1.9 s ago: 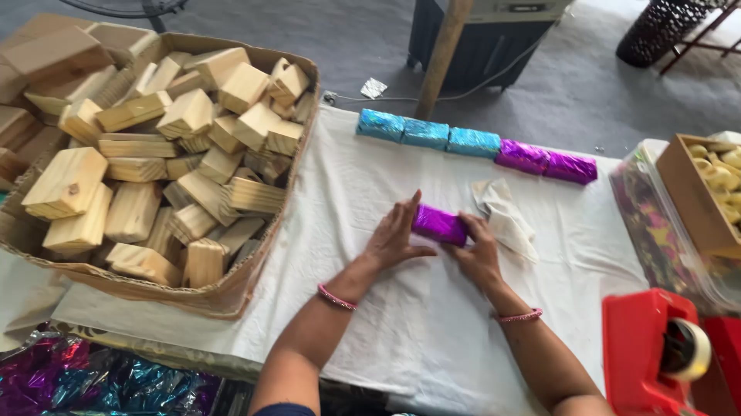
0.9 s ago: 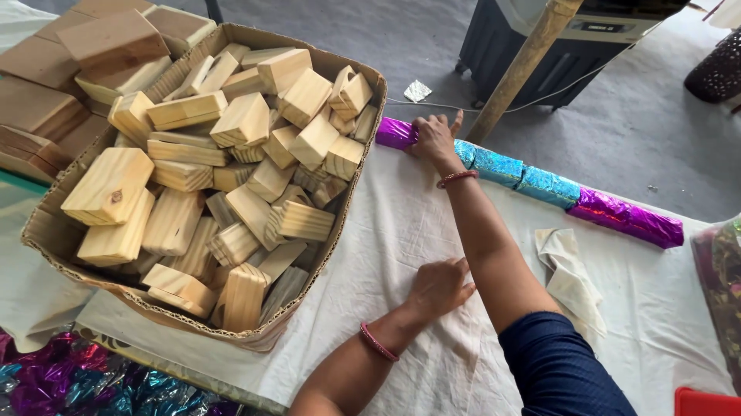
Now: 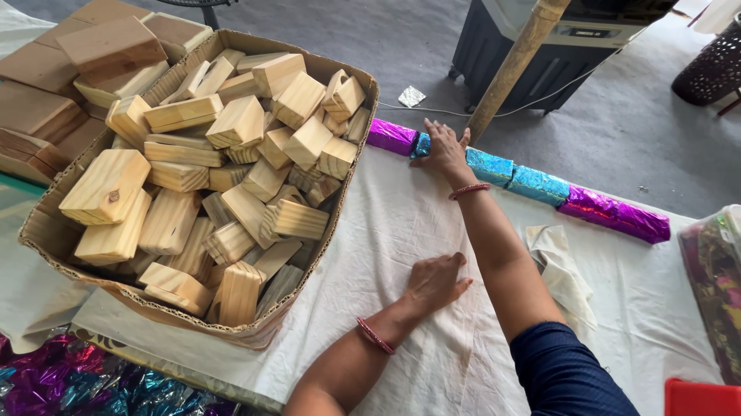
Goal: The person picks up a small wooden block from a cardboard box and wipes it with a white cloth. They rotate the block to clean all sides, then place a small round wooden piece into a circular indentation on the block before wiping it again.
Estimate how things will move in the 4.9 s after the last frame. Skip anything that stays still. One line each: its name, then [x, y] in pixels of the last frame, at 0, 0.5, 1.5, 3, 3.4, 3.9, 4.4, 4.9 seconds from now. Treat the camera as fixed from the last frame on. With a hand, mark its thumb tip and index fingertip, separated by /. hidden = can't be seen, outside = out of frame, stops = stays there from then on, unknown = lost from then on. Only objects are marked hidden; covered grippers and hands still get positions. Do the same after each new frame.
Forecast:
white wiping cloth: [560, 273] [543, 261] [576, 270] [568, 295] [568, 295] [568, 295] [564, 309] [603, 253]
wooden block with swivel lid: hidden hidden hidden hidden hidden hidden [348, 222] [531, 237]
left hand: [471, 281]/[462, 262] [453, 282]/[445, 265] [263, 226]/[243, 175] [324, 212]/[323, 201] [351, 233]/[352, 198] [347, 225]/[352, 197] [345, 250]/[345, 217] [528, 246]/[508, 223]
right hand: [411, 167]/[427, 123] [511, 272]/[530, 253] [528, 258]/[541, 256] outside outside outside [543, 328]/[555, 308] [586, 262]/[593, 264]

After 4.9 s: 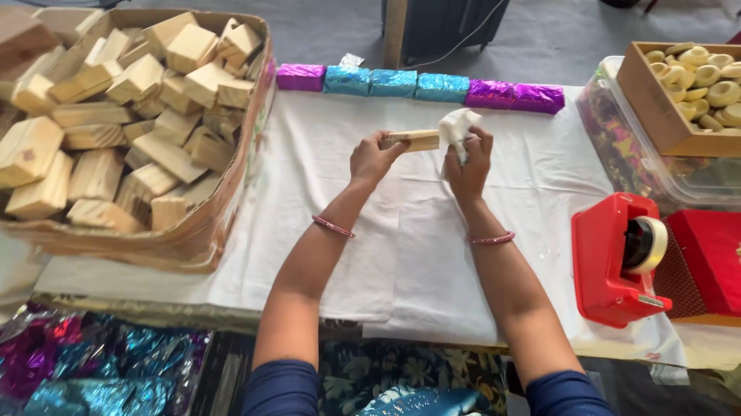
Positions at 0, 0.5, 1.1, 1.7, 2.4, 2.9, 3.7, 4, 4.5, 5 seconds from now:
white wiping cloth: [457, 129] [428, 157] [416, 151] [408, 142] [409, 149] [414, 156] [436, 170] [429, 161] [429, 174] [427, 183]
wooden block with swivel lid: [412, 141] [406, 157] [417, 143] [406, 127] [413, 145] [415, 150] [433, 135] [419, 129] [418, 131] [430, 135]
left hand: [409, 149]/[393, 135] [416, 172]/[402, 142] [391, 147]/[409, 132] [391, 119]/[405, 116] [398, 137]/[418, 142] [400, 143]/[417, 145] [423, 124]/[433, 133] [405, 123]/[421, 124] [402, 127]/[418, 126] [417, 133]/[431, 131]
right hand: [454, 146]/[459, 146] [436, 164]/[430, 158] [419, 174]/[408, 161] [415, 159]/[404, 147] [430, 163]/[424, 148] [420, 163]/[414, 153] [432, 154]/[436, 134] [431, 148]/[424, 141] [426, 165]/[421, 166] [432, 152]/[428, 149]

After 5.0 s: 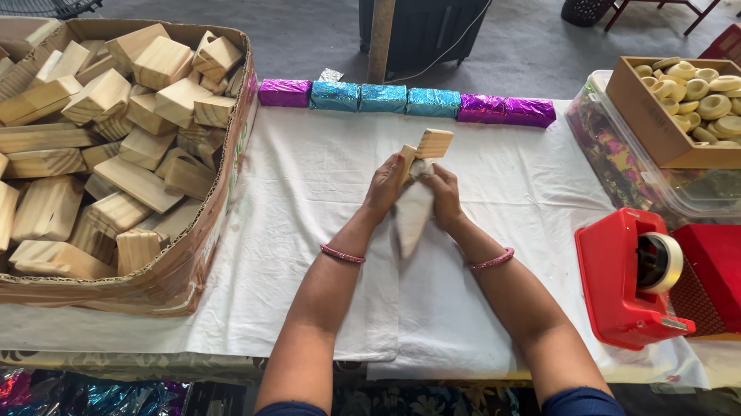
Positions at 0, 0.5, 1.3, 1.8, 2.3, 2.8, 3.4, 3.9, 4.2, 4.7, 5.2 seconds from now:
white wiping cloth: [413, 210] [407, 211] [410, 207] [426, 184] [426, 199] [425, 176] [405, 187] [417, 181] [426, 194] [430, 191] [447, 165]
wooden block with swivel lid: [415, 158] [405, 156] [403, 157] [413, 159] [426, 164] [417, 166] [398, 155] [413, 165] [415, 165] [416, 165] [419, 171]
left hand: [401, 156]/[415, 154] [389, 151]/[405, 151] [384, 152]/[401, 149] [403, 158]/[413, 151] [417, 164]/[420, 160] [409, 160]/[415, 156] [386, 151]/[399, 149] [403, 158]/[412, 156] [398, 155]/[410, 160] [407, 158]/[414, 158] [410, 164]/[420, 164]
right hand: [418, 176]/[412, 172] [406, 198]/[412, 196] [413, 195]/[409, 184] [428, 182]/[426, 171] [422, 178]/[427, 173] [427, 184]/[426, 175] [403, 196]/[404, 190] [420, 179]/[418, 177] [426, 167]/[434, 167] [428, 178]/[423, 173] [441, 167]/[443, 153]

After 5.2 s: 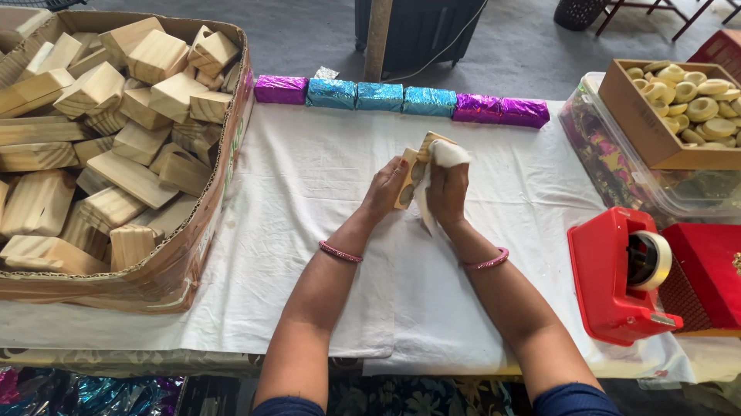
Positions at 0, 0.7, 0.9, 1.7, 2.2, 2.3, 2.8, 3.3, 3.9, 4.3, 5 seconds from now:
white wiping cloth: [441, 164] [448, 164] [429, 176] [405, 184] [409, 180] [395, 189] [400, 190] [403, 190] [415, 178] [415, 181] [401, 188]
wooden block with swivel lid: [413, 170] [414, 173] [405, 159] [403, 153] [409, 151] [397, 151] [392, 157] [396, 156] [406, 159] [407, 160] [389, 154]
left hand: [405, 162]/[414, 162] [406, 162]/[418, 164] [389, 153]/[405, 152] [379, 153]/[395, 148] [391, 158]/[401, 137] [374, 152]/[393, 136] [362, 147]/[384, 139] [380, 151]/[390, 139] [401, 158]/[403, 142] [399, 157]/[409, 146] [384, 151]/[387, 135]
right hand: [435, 166]/[438, 152] [443, 159]/[448, 148] [430, 166]/[433, 157] [405, 194]/[409, 193] [411, 188]/[410, 174] [400, 207]/[402, 198] [402, 197]/[405, 193] [402, 196]/[395, 191] [409, 190]/[407, 180] [411, 188]/[412, 168] [401, 200]/[401, 193]

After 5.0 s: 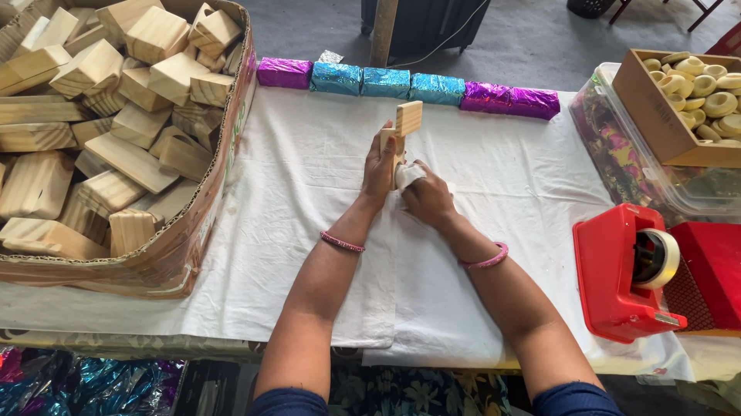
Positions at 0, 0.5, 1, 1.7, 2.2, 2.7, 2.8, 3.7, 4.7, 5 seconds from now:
white wiping cloth: [408, 177] [425, 164] [410, 179] [430, 169] [434, 172] [430, 176] [415, 186] [407, 183] [422, 187] [426, 188]
wooden block with swivel lid: [397, 141] [414, 146] [402, 141] [401, 148] [405, 153] [401, 148] [382, 141] [403, 137] [432, 135] [417, 160]
left hand: [392, 138]/[395, 122] [413, 148]/[412, 132] [392, 139]/[397, 125] [380, 136]/[401, 134] [390, 140]/[412, 143] [385, 140]/[406, 142] [365, 137]/[386, 135] [379, 138]/[404, 137] [429, 218]/[454, 165] [458, 384]/[498, 402]
right hand: [408, 189]/[408, 182] [420, 174]/[423, 160] [407, 193]/[410, 183] [428, 161]/[424, 156] [426, 169]/[426, 158] [424, 174]/[424, 166] [408, 189]/[405, 179] [405, 193]/[404, 174] [408, 179]/[414, 159] [406, 180]/[418, 157]

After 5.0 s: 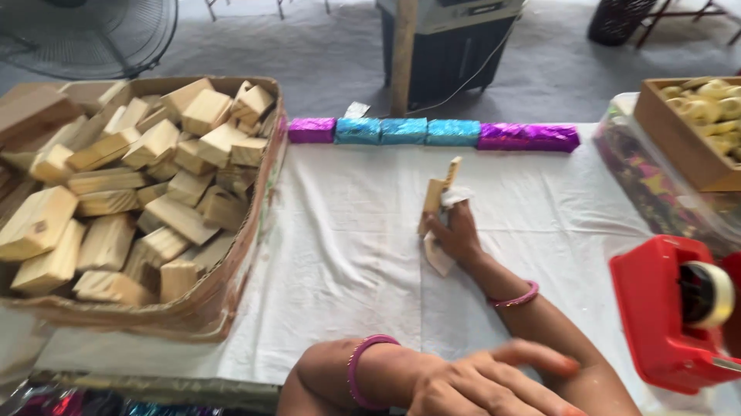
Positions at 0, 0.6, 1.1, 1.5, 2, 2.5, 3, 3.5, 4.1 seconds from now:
white wiping cloth: [447, 225] [466, 208] [442, 211] [451, 207] [432, 227] [447, 206] [457, 195] [453, 196] [457, 189]
wooden block with swivel lid: [437, 199] [455, 173] [429, 181] [428, 182] [423, 182] [434, 179] [423, 178] [430, 186] [431, 178]
left hand: outside [471, 178]/[431, 140] [418, 175]/[430, 167] [415, 177]/[430, 175] [411, 177]/[423, 169] [417, 177]/[432, 165] [415, 175]/[423, 167] [416, 178]/[431, 172] [434, 185]/[425, 170]
right hand: [427, 219]/[438, 197] [451, 202]/[444, 183] [439, 208]/[436, 201] [443, 200]/[439, 194] [429, 218]/[429, 209] [447, 195]/[447, 186] [449, 197]/[446, 182] [454, 203]/[447, 183] [438, 199]/[439, 185]

